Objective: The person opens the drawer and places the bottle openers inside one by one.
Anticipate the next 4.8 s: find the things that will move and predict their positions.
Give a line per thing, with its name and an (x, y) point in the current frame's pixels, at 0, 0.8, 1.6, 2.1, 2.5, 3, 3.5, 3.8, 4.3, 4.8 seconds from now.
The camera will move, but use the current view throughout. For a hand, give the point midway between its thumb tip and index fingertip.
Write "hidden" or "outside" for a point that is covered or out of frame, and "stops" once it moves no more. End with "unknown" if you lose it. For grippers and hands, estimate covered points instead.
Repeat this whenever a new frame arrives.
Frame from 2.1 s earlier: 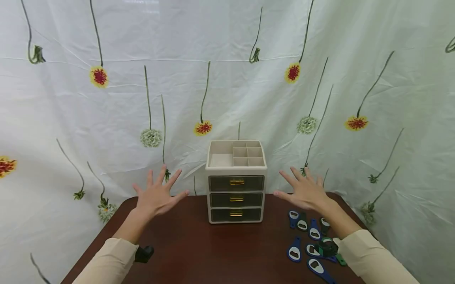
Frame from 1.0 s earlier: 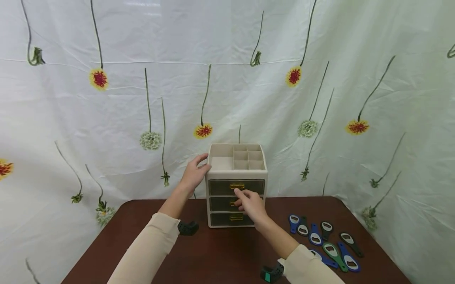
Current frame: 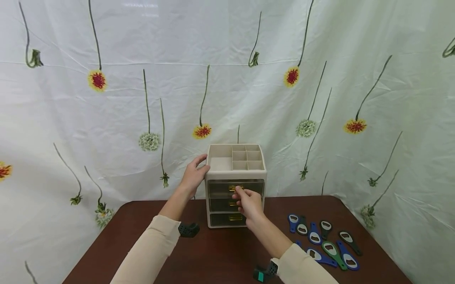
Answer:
translucent drawer with gold handle: (236, 189) (236, 193) (237, 197) (236, 199) (236, 201) stops
right hand: (226, 189) (227, 196) (226, 203) (226, 207) (228, 211) (227, 216) (230, 225) (242, 232) (269, 237) (284, 250)

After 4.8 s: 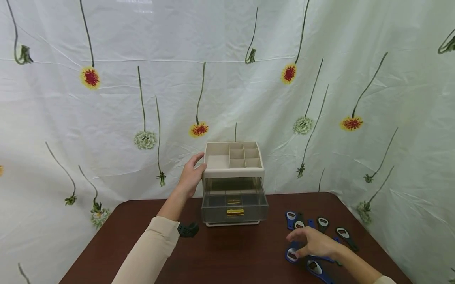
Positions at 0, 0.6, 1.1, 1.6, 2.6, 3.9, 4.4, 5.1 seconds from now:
blue bottle opener: (293, 252) (293, 252) (293, 252) (292, 249) (291, 217) (235, 180) (217, 187) (220, 193)
right hand: (282, 247) (281, 257) (281, 258) (278, 253) (275, 218) (219, 182) (203, 191) (202, 187)

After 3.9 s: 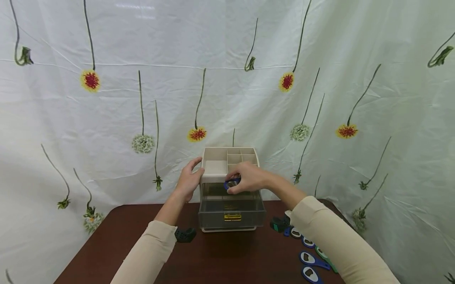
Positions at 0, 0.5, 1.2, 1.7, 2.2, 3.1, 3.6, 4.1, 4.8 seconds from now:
blue bottle opener: (233, 184) (215, 191) (217, 198) stops
right hand: (218, 187) (201, 195) (200, 191) (202, 190) (217, 187) (243, 189) (259, 196) (273, 210) (287, 239)

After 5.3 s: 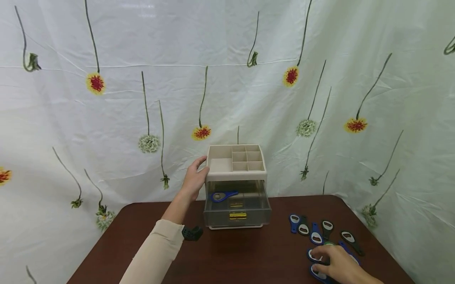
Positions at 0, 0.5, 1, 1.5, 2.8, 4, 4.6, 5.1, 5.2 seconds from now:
blue bottle opener: (321, 275) (319, 271) (319, 270) (318, 246) (271, 181) (223, 196) (223, 214) stops
right hand: (301, 261) (300, 269) (301, 268) (300, 246) (254, 182) (208, 195) (214, 189) (231, 188) (235, 189)

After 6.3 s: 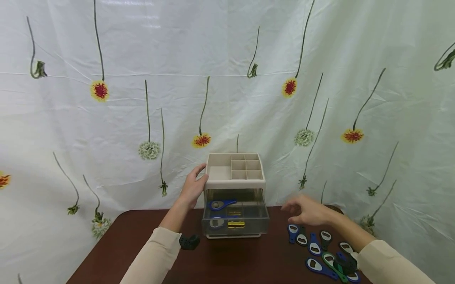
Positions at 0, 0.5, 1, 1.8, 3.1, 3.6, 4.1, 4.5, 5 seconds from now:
blue bottle opener: (320, 267) (320, 267) (320, 267) (317, 266) (306, 221) (289, 198) (261, 185) (245, 191) (240, 208)
right hand: (274, 215) (285, 237) (293, 254) (296, 265) (285, 221) (267, 196) (239, 183) (225, 191) (224, 195)

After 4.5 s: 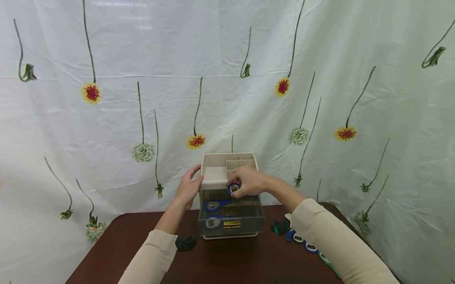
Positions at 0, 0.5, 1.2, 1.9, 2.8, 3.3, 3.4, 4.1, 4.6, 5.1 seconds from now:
translucent drawer with gold handle: (231, 214) (231, 214) (231, 214) (231, 214) (231, 213) (231, 210) (231, 209) (230, 204) (230, 201) (230, 199)
blue bottle opener: (238, 190) (233, 207) (233, 207) (233, 207) (233, 207) (233, 207) (233, 207) (233, 207) (233, 207) hidden
right hand: (221, 191) (219, 195) (218, 197) (220, 223) (220, 225) (219, 218) (219, 217) (218, 208) (219, 203) (218, 200)

